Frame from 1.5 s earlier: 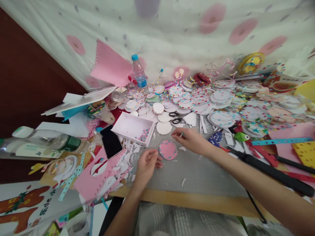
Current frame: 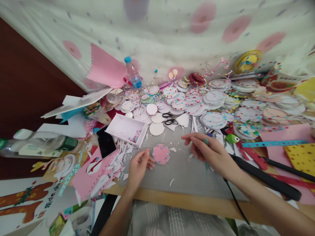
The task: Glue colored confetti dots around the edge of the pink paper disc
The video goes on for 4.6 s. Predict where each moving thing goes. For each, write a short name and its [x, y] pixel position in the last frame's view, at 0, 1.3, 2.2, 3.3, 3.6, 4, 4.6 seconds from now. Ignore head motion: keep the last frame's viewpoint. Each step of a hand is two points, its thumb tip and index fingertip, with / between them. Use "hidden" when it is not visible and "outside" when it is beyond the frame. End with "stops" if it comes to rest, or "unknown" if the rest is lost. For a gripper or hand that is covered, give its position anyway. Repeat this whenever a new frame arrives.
teal tweezers: [199, 139] [171, 128] [144, 130] [191, 171] [192, 168] [189, 165] [182, 165]
white confetti box: [127, 130] [134, 130] [134, 129] [130, 128] stops
left hand: [149, 152]/[150, 150] [142, 150]/[143, 146] [140, 151]/[143, 146] [165, 169]/[168, 167] [165, 163]/[168, 164] [164, 160]/[167, 164] [158, 162]/[162, 167]
right hand: [190, 138]/[182, 140] [166, 129]/[168, 127] [145, 129]/[146, 131] [189, 169]/[198, 174] [191, 166]/[199, 171] [187, 164]/[196, 170] [180, 164]/[189, 168]

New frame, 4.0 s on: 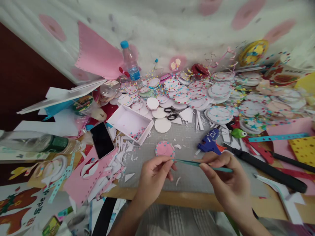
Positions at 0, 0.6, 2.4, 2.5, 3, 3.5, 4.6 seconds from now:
teal tweezers: [204, 165] [196, 165] [160, 171] [163, 174] [167, 162] [167, 162] [165, 177]
blue hot glue gun: [210, 144] [210, 144] [233, 156] [220, 155] [203, 162] [203, 162] [209, 151]
left hand: [174, 160]/[176, 164] [167, 163]/[170, 167] [163, 160]/[164, 171] [168, 160]/[168, 171] [169, 161]/[170, 172] stops
right hand: [202, 164]/[212, 170] [194, 164]/[204, 169] [236, 164]/[224, 151] [227, 164]/[212, 158] [194, 168]/[196, 170] [194, 169]/[196, 172] [210, 157]/[215, 146]

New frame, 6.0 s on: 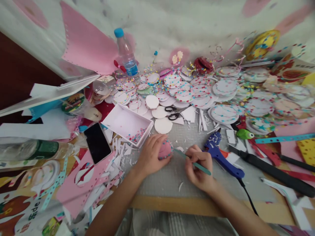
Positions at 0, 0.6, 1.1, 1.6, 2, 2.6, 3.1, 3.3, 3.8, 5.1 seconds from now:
teal tweezers: [192, 162] [190, 161] [195, 162] [190, 163] [190, 163] [193, 164] [215, 161] [246, 158] [184, 126] [153, 130]
left hand: [170, 155]/[169, 136] [171, 155]/[170, 138] [172, 155]/[170, 138] [171, 155]/[170, 139] [171, 155]/[170, 139] [171, 154]/[170, 140] [173, 168]/[165, 138] [145, 148]/[141, 137] [145, 152]/[151, 146] [146, 154]/[151, 145]
right hand: [187, 159]/[192, 163] [185, 159]/[189, 162] [188, 158]/[194, 164] [184, 161]/[191, 169] [184, 162]/[189, 168] [186, 161]/[195, 169] [209, 159]/[213, 157] [232, 158]/[233, 153] [178, 130]/[182, 125] [152, 130]/[152, 131]

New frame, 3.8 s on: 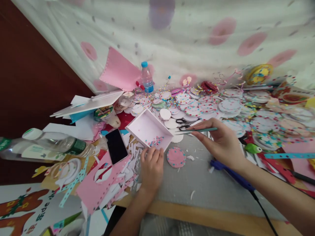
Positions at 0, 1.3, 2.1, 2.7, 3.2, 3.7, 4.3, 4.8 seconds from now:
teal tweezers: [197, 130] [168, 136] [167, 136] [168, 135] [166, 137] [170, 134] [175, 131] [173, 136]
right hand: [192, 134]/[195, 130] [167, 136]/[167, 137] [167, 135]/[168, 135] [168, 135]/[169, 136] [166, 137]/[167, 138] [169, 134]/[170, 134] [172, 129]/[177, 130] [169, 131]/[177, 134]

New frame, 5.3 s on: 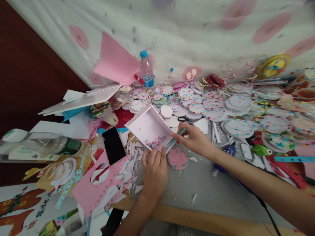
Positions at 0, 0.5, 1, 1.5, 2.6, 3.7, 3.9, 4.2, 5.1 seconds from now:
teal tweezers: [175, 138] [174, 136] [173, 138] [169, 139] [169, 139] [178, 132] [175, 134] [174, 134] [219, 153]
left hand: [163, 158]/[166, 148] [163, 158]/[166, 150] [164, 159]/[167, 150] [163, 159]/[167, 150] [162, 159]/[167, 150] [153, 142]/[156, 136] [156, 139]/[160, 131] [158, 138]/[161, 138] [155, 152]/[161, 144]
right hand: [171, 134]/[178, 137] [170, 132]/[174, 134] [174, 140]/[175, 139] [171, 139]/[171, 141] [172, 139]/[172, 142] [174, 133]/[178, 135] [174, 135]/[178, 137] [174, 134]/[178, 137] [219, 150]/[221, 155]

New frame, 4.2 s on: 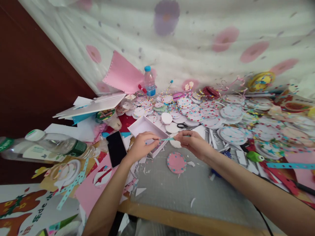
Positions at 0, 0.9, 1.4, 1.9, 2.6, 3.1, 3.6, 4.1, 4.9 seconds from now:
teal tweezers: [173, 138] [213, 156] [220, 176] [219, 176] [211, 186] [220, 196] [218, 192] [219, 192] [183, 192]
blue hot glue gun: [223, 163] [223, 163] [223, 163] [223, 163] [223, 163] [223, 163] [223, 163] [223, 163] [228, 169]
tiny pale blue confetti dot: hidden hidden hidden hidden hidden [187, 183] [186, 183] [187, 182] [174, 165]
left hand: [159, 141]/[162, 141] [156, 153]/[162, 146] [183, 169]/[185, 171] [164, 167]/[162, 173] [179, 181]/[185, 181] [187, 183]/[188, 193] [185, 183]/[187, 192] [185, 182]/[188, 189] [181, 176]/[185, 191]
right hand: [174, 138]/[177, 141] [213, 153]/[215, 158] [219, 174]/[221, 179] [217, 173]/[219, 178] [208, 184]/[211, 189] [216, 195]/[219, 199] [214, 189]/[217, 193] [216, 188]/[219, 194] [225, 180]/[232, 167]

